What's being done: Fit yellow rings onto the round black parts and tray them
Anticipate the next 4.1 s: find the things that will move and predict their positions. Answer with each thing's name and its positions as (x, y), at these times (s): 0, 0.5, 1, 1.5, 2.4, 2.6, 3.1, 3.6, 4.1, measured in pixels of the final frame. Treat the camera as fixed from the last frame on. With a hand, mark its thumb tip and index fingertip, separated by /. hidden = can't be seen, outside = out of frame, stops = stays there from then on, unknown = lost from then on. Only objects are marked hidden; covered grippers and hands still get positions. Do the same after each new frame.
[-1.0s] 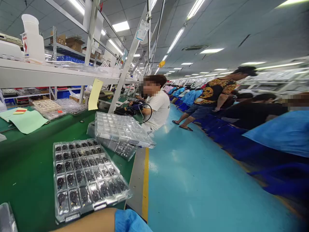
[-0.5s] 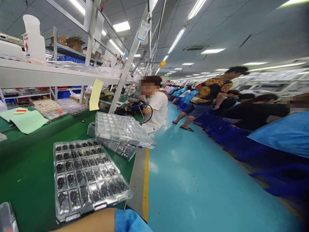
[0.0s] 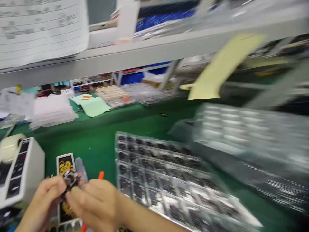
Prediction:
orange plastic stick: (94, 197) (94, 161) (89, 164) (82, 169) (79, 169) (80, 166) (80, 175) (88, 200) (87, 203)
round black part: (70, 180) (69, 172) (72, 175) (71, 174) (68, 172) (68, 173) (69, 173) (69, 182) (70, 184)
left hand: (66, 182)/(62, 199) (66, 178)/(68, 160) (71, 181)/(72, 161) (74, 176)/(72, 164) (71, 170)/(69, 164) (70, 171)/(68, 166) (70, 172)/(68, 173) (73, 179)/(69, 174) (72, 183)/(73, 175)
right hand: (73, 207)/(69, 203) (77, 169)/(80, 178) (77, 168)/(79, 177) (79, 170)/(79, 178) (77, 167)/(78, 170) (74, 168)/(74, 173) (77, 169)/(75, 170) (77, 177)/(72, 179) (76, 184)/(73, 182)

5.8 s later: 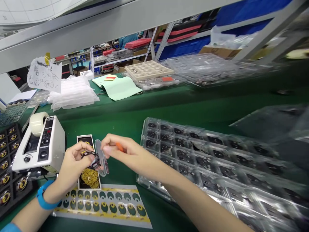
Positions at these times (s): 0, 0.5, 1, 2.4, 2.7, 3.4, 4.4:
orange plastic stick: (120, 148) (113, 167) (114, 158) (130, 139) (130, 143) (124, 133) (111, 141)
round black part: (91, 159) (89, 158) (89, 154) (103, 141) (108, 134) (102, 136) (97, 152)
left hand: (98, 155)/(92, 153) (94, 160)/(93, 157) (98, 152)/(96, 157) (57, 192)/(60, 187) (29, 180)/(41, 180) (50, 161)/(49, 172) (91, 152)/(89, 165)
right hand: (102, 147)/(106, 156) (98, 159)/(112, 167) (96, 155)/(109, 166) (107, 145)/(114, 145) (113, 137)/(116, 140) (111, 138)/(114, 139) (106, 151)/(107, 153)

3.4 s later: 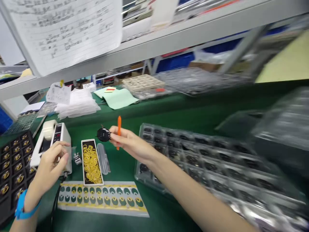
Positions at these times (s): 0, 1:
orange plastic stick: (119, 132) (110, 138)
round black part: (103, 135) (100, 146)
left hand: (65, 154)/(65, 163) (96, 147)/(94, 157)
right hand: (109, 134)/(113, 138) (106, 143)/(108, 148)

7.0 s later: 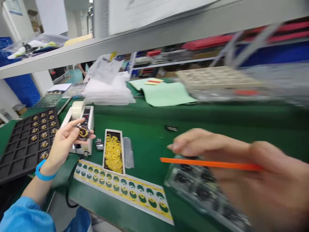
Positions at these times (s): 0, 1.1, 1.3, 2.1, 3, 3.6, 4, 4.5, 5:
orange plastic stick: hidden (177, 149) (216, 141) (196, 129) (200, 113) (168, 132) (142, 136) (147, 130) (148, 133)
round black part: (83, 132) (133, 117) (134, 118) (136, 131) (131, 127) (127, 126) (130, 129) (132, 131) (132, 127)
yellow ring: (83, 132) (133, 116) (134, 118) (136, 130) (132, 126) (127, 125) (130, 129) (131, 131) (131, 128)
left hand: (77, 127)/(80, 119) (129, 114)/(133, 107) (131, 116)/(134, 109) (140, 137)/(145, 124) (143, 129)/(139, 123) (136, 125)/(131, 123) (134, 137)/(136, 122) (134, 137)/(138, 123) (134, 134)/(137, 120)

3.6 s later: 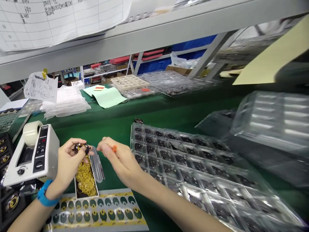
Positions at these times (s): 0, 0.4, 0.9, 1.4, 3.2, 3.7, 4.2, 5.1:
orange plastic stick: (113, 149) (98, 155) (100, 146) (101, 149) (90, 156) (145, 94) (135, 140) (108, 135)
round black part: (82, 149) (87, 149) (88, 151) (88, 147) (61, 143) hidden hidden (83, 149)
yellow ring: (82, 148) (87, 149) (88, 151) (87, 147) hidden hidden hidden hidden
left hand: (89, 146)/(85, 143) (92, 157)/(90, 140) (92, 156)/(92, 140) (91, 154)/(90, 137) (70, 150)/(62, 131) unknown
right hand: (102, 143)/(100, 156) (94, 146)/(90, 149) (95, 148)/(94, 151) (96, 146)/(91, 148) (88, 161)/(91, 163) (120, 118)/(123, 123) (133, 143)/(140, 144) (88, 148)/(94, 152)

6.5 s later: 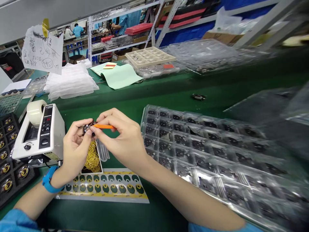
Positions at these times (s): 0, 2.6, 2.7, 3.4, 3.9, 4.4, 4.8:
orange plastic stick: (104, 127) (91, 128) (96, 130) (110, 137) (109, 143) (111, 145) (111, 147)
round black part: (89, 130) (84, 128) (86, 130) (95, 138) (98, 143) (100, 144) (99, 146)
right hand: (96, 127)/(98, 133) (88, 133)/(92, 129) (89, 134)/(93, 131) (98, 139)/(99, 140) (100, 144)/(101, 146) (103, 146)/(101, 147) (103, 148)/(100, 148)

